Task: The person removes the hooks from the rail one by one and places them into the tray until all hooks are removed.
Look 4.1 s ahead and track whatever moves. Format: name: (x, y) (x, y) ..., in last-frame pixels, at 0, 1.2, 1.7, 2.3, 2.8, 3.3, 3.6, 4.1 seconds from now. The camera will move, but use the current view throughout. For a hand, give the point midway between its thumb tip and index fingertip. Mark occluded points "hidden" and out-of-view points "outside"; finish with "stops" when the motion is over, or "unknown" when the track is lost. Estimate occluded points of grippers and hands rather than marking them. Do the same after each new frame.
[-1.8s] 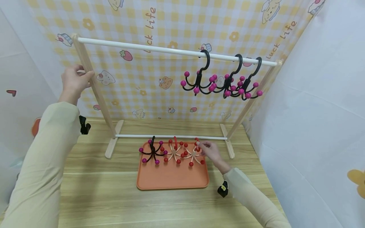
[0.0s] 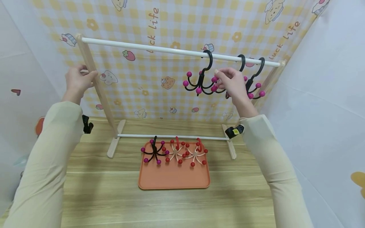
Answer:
black multi-prong hook with pink balls: (201, 79) (202, 79) (199, 75) (191, 100) (186, 116) (178, 130) (173, 141) (164, 158)
right hand: (214, 70) (206, 56) (205, 51) (194, 79) (186, 98) (177, 115) (171, 127) (162, 145)

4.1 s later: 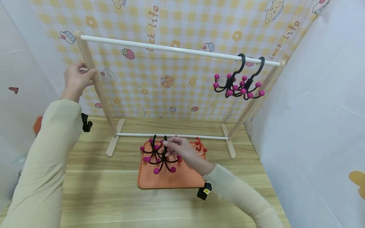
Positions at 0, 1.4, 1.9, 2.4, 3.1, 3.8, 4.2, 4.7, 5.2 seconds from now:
black multi-prong hook with pink balls: (164, 157) (154, 170) stops
right hand: (161, 144) (150, 163) (149, 163) (160, 156) (177, 127) (204, 93) (224, 76) (250, 62) (242, 68)

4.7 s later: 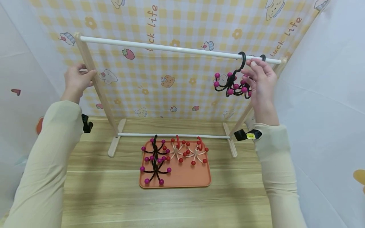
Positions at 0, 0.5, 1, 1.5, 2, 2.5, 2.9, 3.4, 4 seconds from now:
black multi-prong hook with pink balls: (231, 80) (231, 80) (231, 80) (232, 81) (234, 77) (226, 84) (220, 96) (210, 110) (202, 122)
right hand: (250, 60) (242, 67) (238, 62) (239, 60) (241, 55) (233, 63) (225, 76) (215, 90) (207, 107)

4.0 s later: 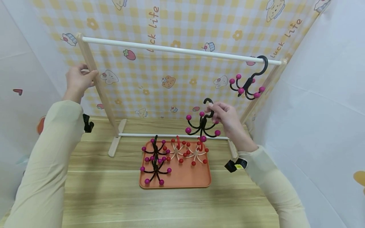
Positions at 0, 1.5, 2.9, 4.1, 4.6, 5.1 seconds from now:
black multi-prong hook with pink balls: (203, 123) (184, 161) (178, 171) stops
right hand: (208, 107) (183, 153) (176, 165) (202, 132) (230, 94) (263, 65)

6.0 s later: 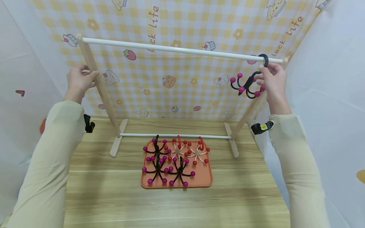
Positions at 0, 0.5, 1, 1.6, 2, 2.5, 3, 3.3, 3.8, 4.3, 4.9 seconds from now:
black multi-prong hook with pink balls: (249, 82) (249, 82) (249, 78) (238, 102) (228, 112) (220, 126) (213, 141) (209, 149) (208, 159) (207, 166) (203, 168)
right hand: (261, 63) (259, 63) (262, 59) (247, 80) (237, 93) (226, 108) (218, 125) (213, 135) (212, 148) (209, 156) (205, 161)

